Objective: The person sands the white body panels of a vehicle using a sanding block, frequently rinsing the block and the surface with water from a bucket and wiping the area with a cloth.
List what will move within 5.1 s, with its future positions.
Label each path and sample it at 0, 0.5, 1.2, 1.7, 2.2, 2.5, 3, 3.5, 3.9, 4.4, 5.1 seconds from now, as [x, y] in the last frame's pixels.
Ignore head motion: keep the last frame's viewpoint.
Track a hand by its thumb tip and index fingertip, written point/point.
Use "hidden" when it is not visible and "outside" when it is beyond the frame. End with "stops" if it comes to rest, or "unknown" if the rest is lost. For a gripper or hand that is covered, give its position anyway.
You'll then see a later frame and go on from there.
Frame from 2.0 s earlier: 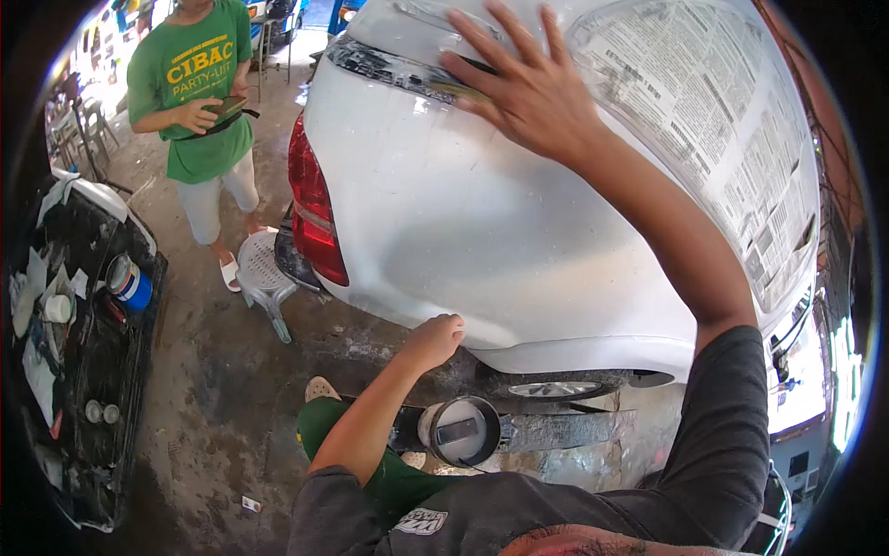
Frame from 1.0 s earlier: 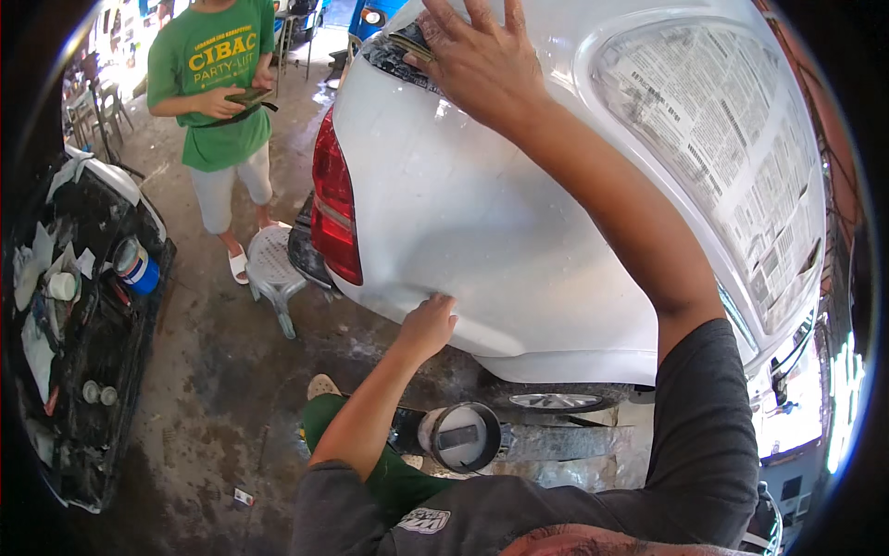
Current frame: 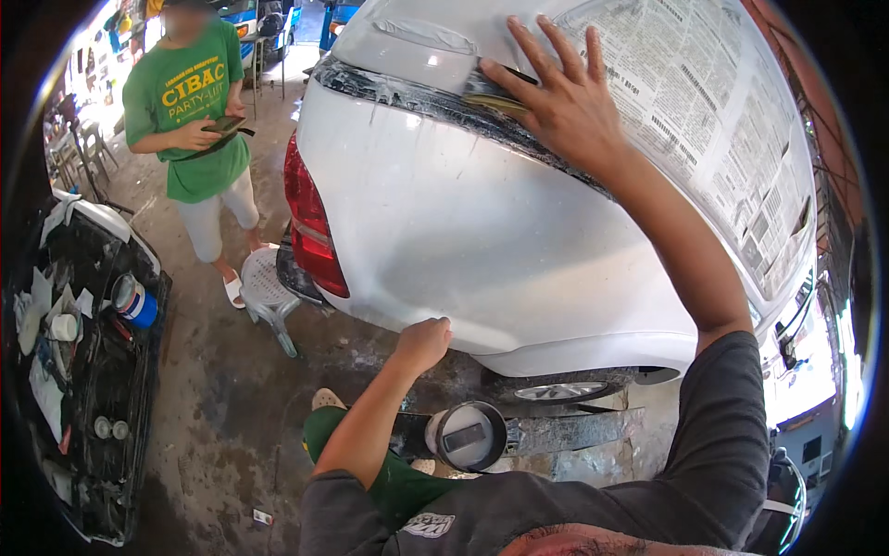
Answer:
black and yellow sanding block wrapped in sandpaper: [496, 88] [488, 90] [366, 67] [348, 69] [589, 165] [614, 244] [614, 161] [605, 159] [561, 142] [450, 89] [353, 57]
left hand: [452, 334]/[442, 334] [454, 338]/[446, 336] [458, 335]/[450, 336] [448, 328]/[441, 329] [433, 331]/[426, 331] [445, 336]/[438, 336] [460, 343]/[453, 344] [463, 349]/[455, 349] [463, 349]/[452, 348] [458, 344]/[450, 342] [443, 329]/[433, 330]
right hand: [514, 106]/[481, 68] [485, 101]/[466, 57] [374, 78]/[369, 45] [356, 77]/[343, 52] [594, 187]/[584, 150] [627, 248]/[616, 236] [607, 171]/[607, 160] [593, 154]/[609, 148] [555, 141]/[575, 135] [451, 83]/[457, 79] [351, 51]/[355, 26]

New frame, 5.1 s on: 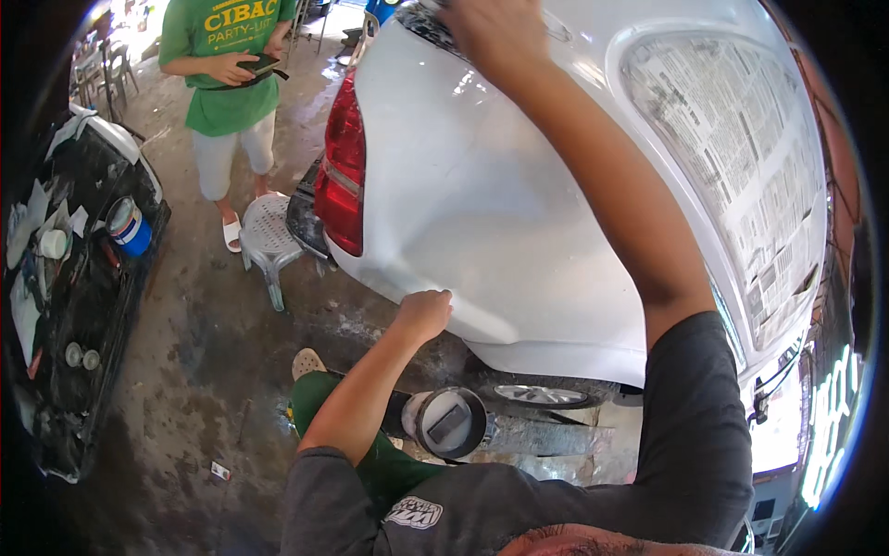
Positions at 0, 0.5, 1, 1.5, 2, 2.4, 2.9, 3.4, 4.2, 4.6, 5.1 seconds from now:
black and yellow sanding block wrapped in sandpaper: [444, 11] [503, 36] [670, 224] [445, 428] hidden hidden hidden [458, 413] [633, 145] [606, 115] [624, 128]
left hand: [452, 308]/[441, 307] [441, 306]/[431, 304] [451, 315]/[441, 313] [543, 138]/[531, 81] [675, 256]/[657, 195] [693, 312]/[712, 276] [658, 212]/[684, 185] [603, 159]/[626, 115] [564, 85]/[612, 81] [651, 27]/[688, 21] [645, 47]/[695, 33]
right hand: [445, 4]/outside [500, 37]/[518, 23] [653, 219]/[673, 226] [448, 430]/[449, 423] [434, 435]/[428, 427] [428, 428]/[422, 421] [421, 421]/[416, 416] [453, 418]/[452, 414] [632, 155]/[637, 145] [617, 139]/[620, 115] [627, 147]/[632, 115]

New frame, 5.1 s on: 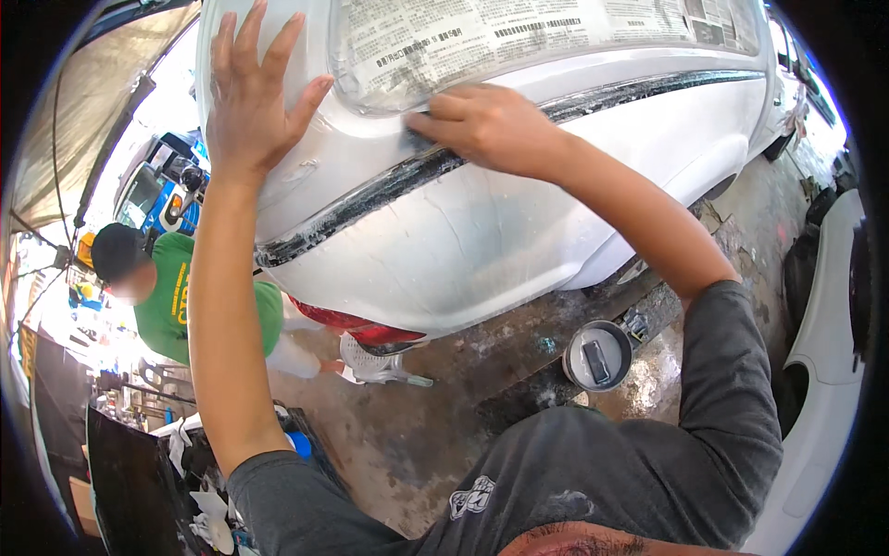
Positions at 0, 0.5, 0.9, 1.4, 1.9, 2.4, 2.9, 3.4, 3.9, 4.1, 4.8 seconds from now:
black and yellow sanding block wrapped in sandpaper: [420, 132] [419, 139] [556, 167] [630, 328] [632, 334] [615, 328] [616, 337] [583, 337] [596, 345] [606, 348] [595, 366]
right hand: [442, 135]/[408, 118] [457, 136]/[417, 122] [574, 177]/[552, 159] [629, 333]/[626, 322] [630, 340]/[629, 327] [615, 338]/[615, 326] [614, 345]/[616, 334] [581, 346]/[584, 335] [591, 352]/[596, 340] [604, 354]/[607, 338] [698, 469]/[698, 469]

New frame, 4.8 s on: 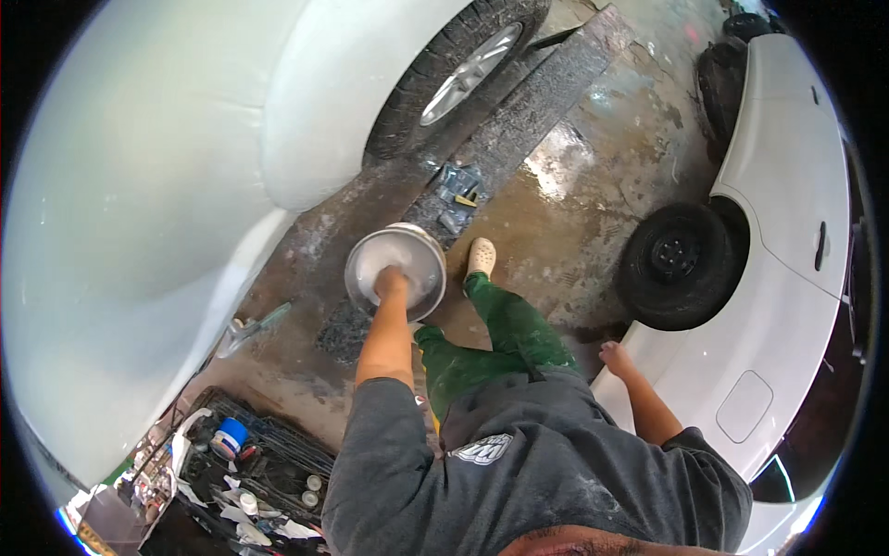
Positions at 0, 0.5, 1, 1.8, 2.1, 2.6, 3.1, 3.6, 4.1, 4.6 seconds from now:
black and yellow sanding block wrapped in sandpaper: [388, 300] [406, 280] [387, 320] [419, 415] [423, 464] [443, 454] hidden hidden hidden hidden
left hand: [405, 274]/[398, 276] [393, 268]/[404, 274] [372, 312]/[383, 315] [396, 409]/[397, 396] [402, 460]/[408, 450] [337, 447]/[340, 433] [248, 394]/[251, 382] [237, 374]/[241, 368] [237, 371]/[243, 367] [243, 376]/[250, 373]
right hand: [599, 356]/[600, 352] [489, 291]/[485, 278] [393, 328]/[389, 303] [425, 428]/[429, 419] [435, 472]/[436, 462] [445, 449]/[451, 429] unknown

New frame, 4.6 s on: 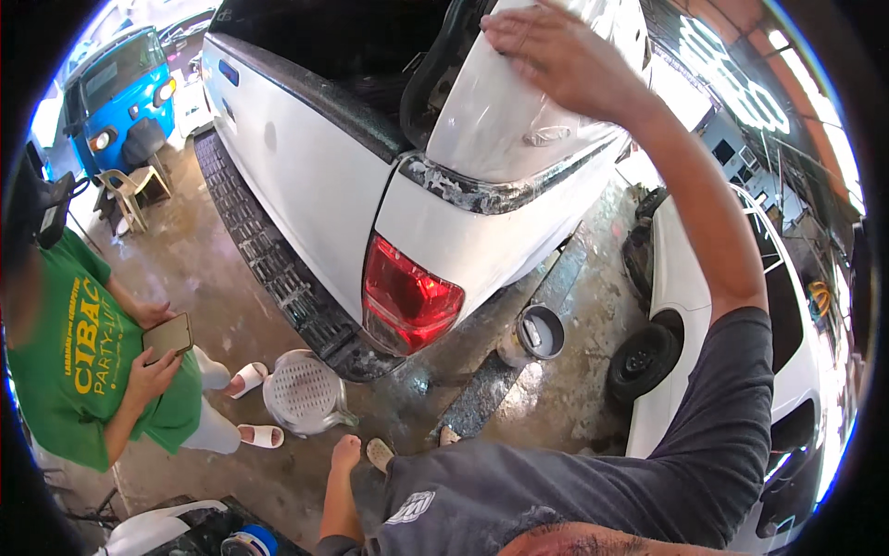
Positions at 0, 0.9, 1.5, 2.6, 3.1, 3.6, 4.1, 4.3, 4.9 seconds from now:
black and yellow sanding block wrapped in sandpaper: [454, 84] [476, 47] hidden hidden hidden hidden hidden hidden hidden
left hand: [355, 440]/[357, 443] [344, 441]/[347, 446] [349, 436]/[351, 439] [360, 465]/[364, 469] [360, 453]/[364, 457] [360, 444]/[363, 448] [364, 445]/[367, 449] [368, 443]/[370, 447] [368, 457]/[369, 461]
right hand: [495, 82]/[469, 60] [476, 48]/[461, 12] outside [492, 13]/outside [509, 5]/outside [522, 8]/outside [532, 27]/outside outside outside

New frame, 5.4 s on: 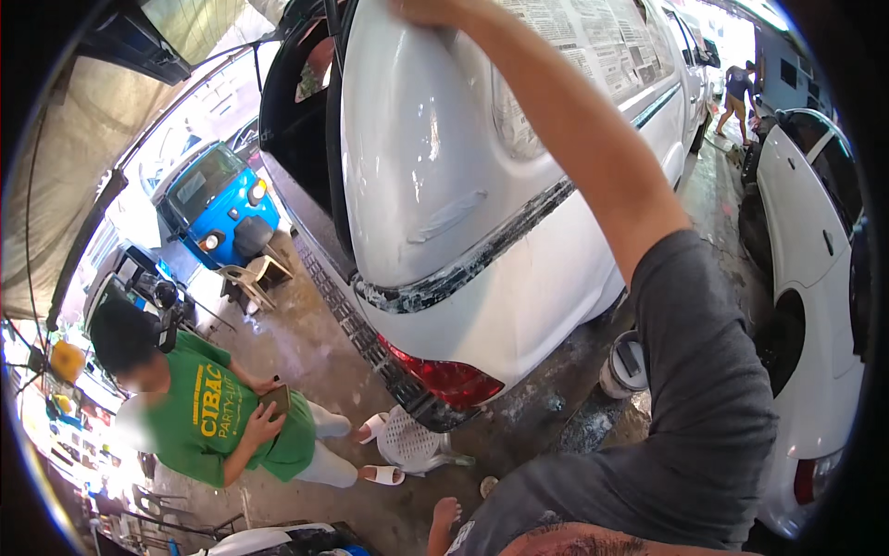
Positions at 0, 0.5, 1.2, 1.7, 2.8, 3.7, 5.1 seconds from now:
black and yellow sanding block wrapped in sandpaper: hidden [368, 289] [611, 433] [605, 428] [525, 360] [720, 451] hidden
left hand: [457, 494]/[459, 498] [344, 330]/[354, 323] [423, 206]/[382, 136] [419, 258]/[380, 187] [416, 270]/[378, 199] [700, 440]/[704, 405] [618, 396]/[607, 394]
right hand: outside [378, 311]/[355, 258] [619, 431]/[604, 430] [612, 426]/[599, 419] [511, 378]/[519, 336] [715, 462]/[717, 445] [663, 364]/[663, 357]

